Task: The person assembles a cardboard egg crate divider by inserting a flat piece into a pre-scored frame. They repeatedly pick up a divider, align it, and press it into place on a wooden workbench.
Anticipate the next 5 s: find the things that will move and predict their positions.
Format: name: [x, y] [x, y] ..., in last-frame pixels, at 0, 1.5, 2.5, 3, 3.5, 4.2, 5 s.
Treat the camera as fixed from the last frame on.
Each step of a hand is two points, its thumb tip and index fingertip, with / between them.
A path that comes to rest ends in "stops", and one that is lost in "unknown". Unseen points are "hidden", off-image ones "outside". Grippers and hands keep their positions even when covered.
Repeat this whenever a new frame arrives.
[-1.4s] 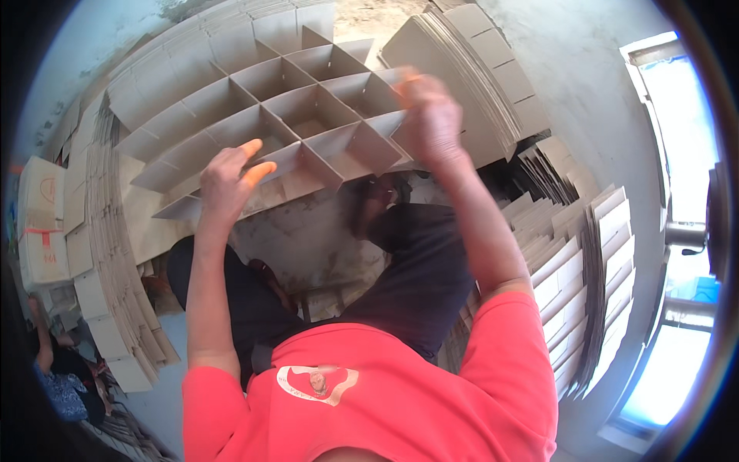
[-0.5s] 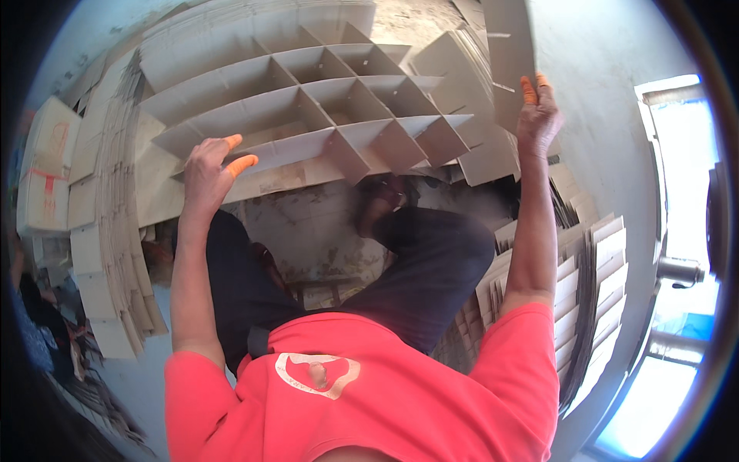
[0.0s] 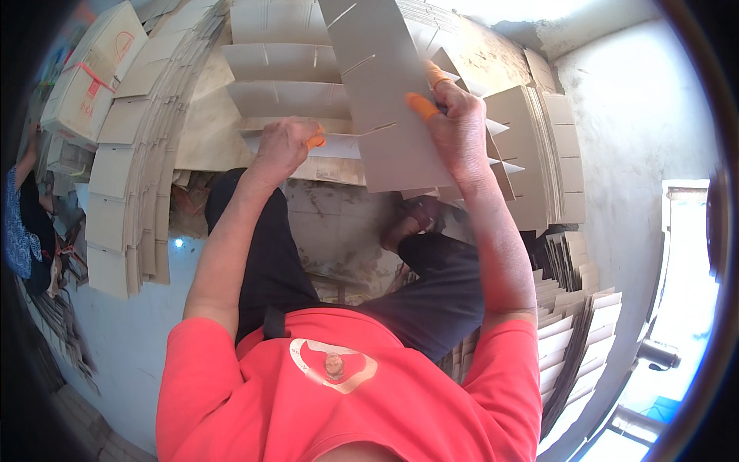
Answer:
cardboard divider grid: [329, 104] [396, 110] [396, 121] [377, 119] [364, 115] stops
short slotted cardboard strip: [381, 92] [343, 109] [344, 120] [350, 121] [347, 113] [343, 100] [358, 108]
short slotted cardboard strip: [516, 156] [516, 156] [516, 152] [548, 100] [313, 92] [298, 104] [303, 116]
left hand: [321, 140]/[318, 133] [321, 137]/[320, 128] [292, 150]/[291, 127] [277, 148]/[273, 124] [273, 143]/[271, 133] [276, 136]/[273, 129] [286, 140]/[288, 88]
right hand: [413, 99]/[428, 63] [360, 131]/[354, 119] [534, 183]/[551, 180] [553, 123]/[570, 109] [344, 105]/[346, 58] [319, 119]/[314, 109] [403, 64]/[437, 45]

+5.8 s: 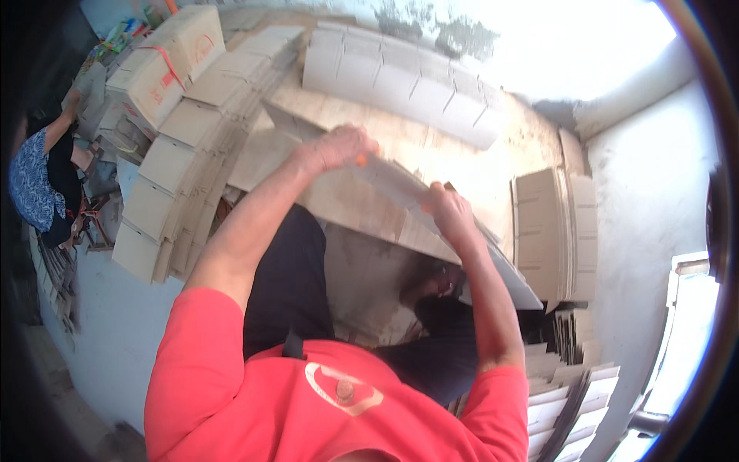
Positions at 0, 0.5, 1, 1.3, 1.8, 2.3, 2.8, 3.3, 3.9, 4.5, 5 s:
cardboard divider grid: [393, 185] [191, 103] [195, 109] [201, 103] stops
short slotted cardboard strip: [537, 237] [537, 237] [537, 237] [538, 234] [556, 183] [532, 142] [531, 149] [525, 153] [507, 154] [512, 142] [520, 142]
long slotted cardboard strip: [398, 92] [398, 92] [398, 92] [398, 92] [398, 92] [396, 95] [400, 120] [400, 137] [405, 174] [437, 181] [443, 180]
left hand: [359, 159]/[364, 151] [190, 141]/[191, 128] [189, 147]/[185, 124] [234, 155]/[229, 136] [367, 137]/[368, 114] [447, 104]/[454, 90] [454, 124]/[461, 125] [460, 148]/[466, 149] [469, 186]/[472, 178] [448, 102]/[455, 91] [448, 97]/[457, 89]
right hand: [435, 202]/[435, 197] [513, 218]/[522, 204] [550, 263]/[567, 257] [547, 259]/[560, 258] [551, 215]/[568, 208] [525, 179]/[545, 166] [525, 173]/[549, 161] [520, 179]/[541, 163] [501, 179]/[509, 173] [502, 178]/[522, 162] [511, 176]/[528, 162]

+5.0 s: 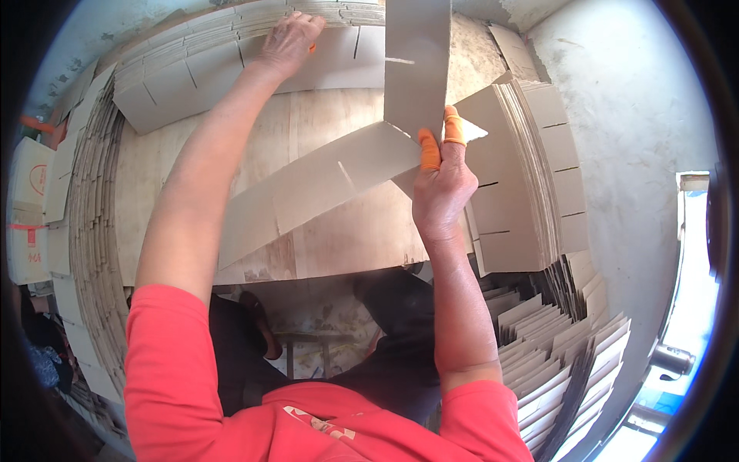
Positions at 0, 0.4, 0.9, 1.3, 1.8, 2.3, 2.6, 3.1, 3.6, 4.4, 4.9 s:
short slotted cardboard strip: [417, 81] [407, 89] [415, 98] [405, 86] [408, 86] [402, 91] [404, 91] [410, 121] [407, 160] [453, 218] [438, 199]
long slotted cardboard strip: [321, 179] [320, 192] [322, 200] [321, 205] [324, 207] [324, 212] [323, 214] [328, 237] [327, 267] [333, 286] [317, 262]
long slotted cardboard strip: [248, 67] [268, 95] [308, 126] [330, 138] [328, 140] [326, 145] [325, 147] [332, 165] [329, 200] [318, 231] [288, 212]
long slotted cardboard strip: hidden [240, 66] [240, 66] [240, 66] [249, 76] [251, 75] [254, 76] [271, 88] [286, 147] [278, 172] [264, 152]
cardboard divider grid: hidden hidden hidden hidden hidden hidden hidden hidden [327, 196] [323, 232] [302, 208]
left hand: [308, 45]/[314, 28] [323, 66]/[325, 62] [365, 100]/[346, 79] [321, 54]/[320, 26] [317, 48]/[318, 38] [317, 41]/[323, 32] [319, 43]/[323, 32] [335, 52]/[344, 44] [353, 109]/[357, 97] [303, 308]/[288, 236] [280, 255]/[285, 238]
right hand: [424, 137]/[447, 107] [419, 154]/[443, 108] [425, 167]/[442, 121] [427, 176]/[443, 128] [429, 173]/[442, 130] [426, 176]/[436, 133] [427, 180]/[440, 134] [433, 193]/[437, 149] [443, 222]/[438, 192] [524, 221]/[542, 209] [550, 216]/[554, 220]

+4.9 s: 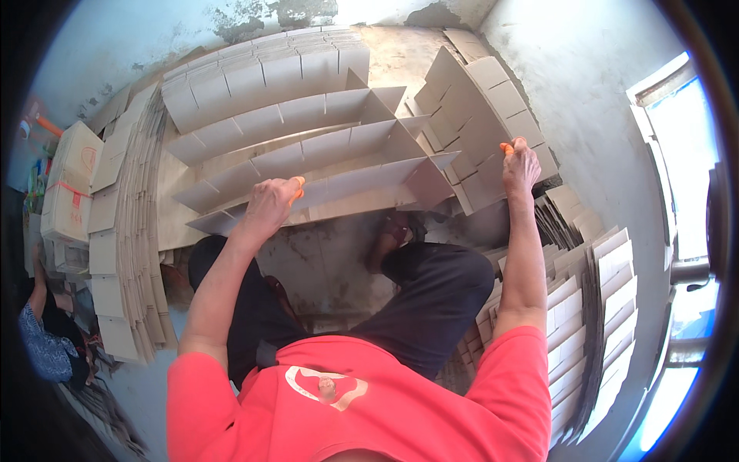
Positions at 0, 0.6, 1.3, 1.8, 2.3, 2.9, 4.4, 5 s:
long slotted cardboard strip: [323, 194] [324, 194] [328, 191] [324, 191] [322, 187] [324, 185] [307, 192] [305, 187]
long slotted cardboard strip: [300, 159] [302, 156] [305, 156] [301, 154] [300, 152] [300, 151] [289, 153] [280, 148]
long slotted cardboard strip: [283, 119] [283, 119] [289, 117] [283, 119] [279, 122] [280, 122] [272, 122] [260, 119]
short slotted cardboard strip: [468, 121] [479, 125] [468, 123] [412, 113] [377, 124] [362, 135] hidden [359, 135]
short slotted cardboard strip: hidden hidden hidden hidden [442, 119] [442, 119] [333, 129] [315, 140]
cardboard divider grid: [309, 156] [310, 156] [316, 154] [308, 154] [309, 154] [308, 153] [296, 154] [294, 151]
left hand: [296, 192]/[299, 180] [307, 198]/[300, 174] [311, 197]/[305, 175] [315, 193]/[310, 176] [316, 180]/[312, 171] [318, 178]/[313, 170] [285, 192]/[279, 184] [288, 185]/[282, 179]
right hand: [506, 146]/[512, 149] [519, 130]/[521, 135] [502, 138]/[508, 137] [459, 142]/[466, 111] [421, 157]/[422, 119] [393, 155]/[385, 133] [366, 150]/[362, 108] [345, 165]/[332, 134]

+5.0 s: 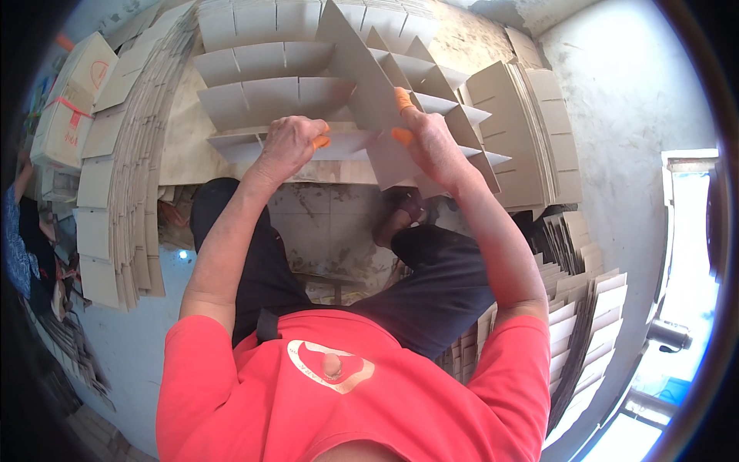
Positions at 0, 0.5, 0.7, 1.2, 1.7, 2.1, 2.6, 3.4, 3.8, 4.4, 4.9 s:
short slotted cardboard strip: [456, 110] [464, 111] [469, 120] [470, 121] [471, 126] [465, 118] [457, 106] [466, 117] stops
long slotted cardboard strip: [346, 146] [354, 146] [356, 152] [372, 153] [371, 153] [347, 150] [324, 148] [383, 159] [386, 146] [361, 151] [361, 151]
long slotted cardboard strip: [329, 97] [336, 98] [345, 107] [365, 106] [367, 106] [338, 107] [301, 107] [376, 92] [364, 101] [350, 103] [348, 105]
long slotted cardboard strip: [314, 60] [324, 64] [336, 69] [352, 68] [353, 68] [328, 70] [281, 71] [347, 62] [351, 61] [340, 66] [339, 68]
short slotted cardboard strip: [413, 106] [415, 95] [426, 114] [424, 110] [424, 114] hidden hidden hidden [422, 109] [425, 114] [425, 114]
short slotted cardboard strip: [502, 127] [502, 127] [502, 127] [502, 127] [537, 121] [390, 93] [338, 94] [323, 88] [310, 110] stops
cardboard divider grid: [344, 104] [352, 107] [359, 112] [378, 111] [380, 112] [350, 113] [345, 111] [364, 105] [380, 107] [363, 112] [362, 109]
left hand: [328, 139]/[322, 130] [330, 139]/[326, 132] [333, 143]/[329, 136] [311, 154]/[313, 119] [297, 149]/[297, 118] [284, 145]/[283, 134] [289, 141]/[285, 133] [283, 141]/[283, 131] [284, 142]/[283, 134] [266, 152]/[264, 116] [268, 153]/[263, 120]
right hand: [401, 135]/[395, 98] [410, 133]/[397, 93] [401, 152]/[393, 128] [521, 161]/[541, 154] [547, 145]/[561, 148] [433, 118]/[447, 81] [373, 111]/[372, 69] [355, 123]/[358, 109] [331, 147]/[332, 134] [508, 136]/[537, 131] [531, 152]/[540, 155]

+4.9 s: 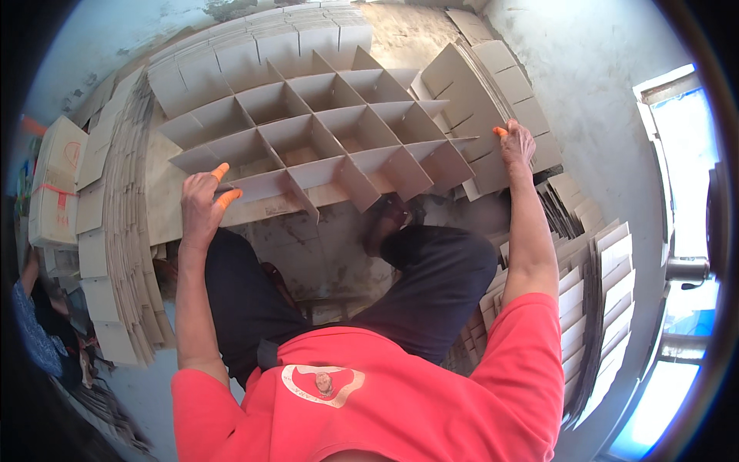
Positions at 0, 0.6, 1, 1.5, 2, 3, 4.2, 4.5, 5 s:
short slotted cardboard strip: [418, 115] [386, 99] [386, 114] [376, 113] [376, 111] [396, 109] [392, 108] hidden hidden
long slotted cardboard strip: [323, 173] [293, 181] [241, 192] [232, 188] [293, 178] [311, 179] [300, 175] hidden hidden
long slotted cardboard strip: [300, 133] [271, 140] [210, 158] [199, 160] [276, 127] [292, 129] [285, 136] hidden hidden
long slotted cardboard strip: [283, 99] [247, 112] [187, 132] [176, 135] [247, 105] [263, 101] [259, 102] hidden hidden
short slotted cardboard strip: [375, 121] [364, 122] [358, 122] [350, 121] [341, 120] [369, 123] [358, 117] hidden hidden
short slotted cardboard strip: [323, 133] [320, 133] [313, 128] [303, 122] [294, 116] [328, 131] [321, 134] hidden hidden
short slotted cardboard strip: [271, 150] [283, 148] [286, 153] [290, 159] [294, 166] [290, 151] [282, 143] hidden hidden
short slotted cardboard strip: [468, 110] [400, 44] [194, 155] [193, 161] [199, 161] [207, 160] [213, 161] hidden hidden
cardboard divider grid: [314, 133] [289, 143] [278, 143] [277, 141] [279, 143] [297, 140] [289, 137] [281, 154] [186, 130]
left hand: [238, 196]/[226, 166] [207, 201]/[194, 177] [220, 193]/[214, 182] [219, 188]/[215, 184] [220, 182]/[216, 175] [214, 184]/[213, 178] [229, 176]/[216, 127] [234, 147]/[237, 112] [162, 198]/[161, 175]
right hand: [498, 128]/[508, 129] [458, 65]/[467, 56] [252, 127]/[244, 88] [234, 139]/[226, 118] [236, 149]/[236, 137] [243, 159]/[229, 139] [334, 97]/[367, 67] [325, 162]/[333, 138] [377, 98]/[370, 68]

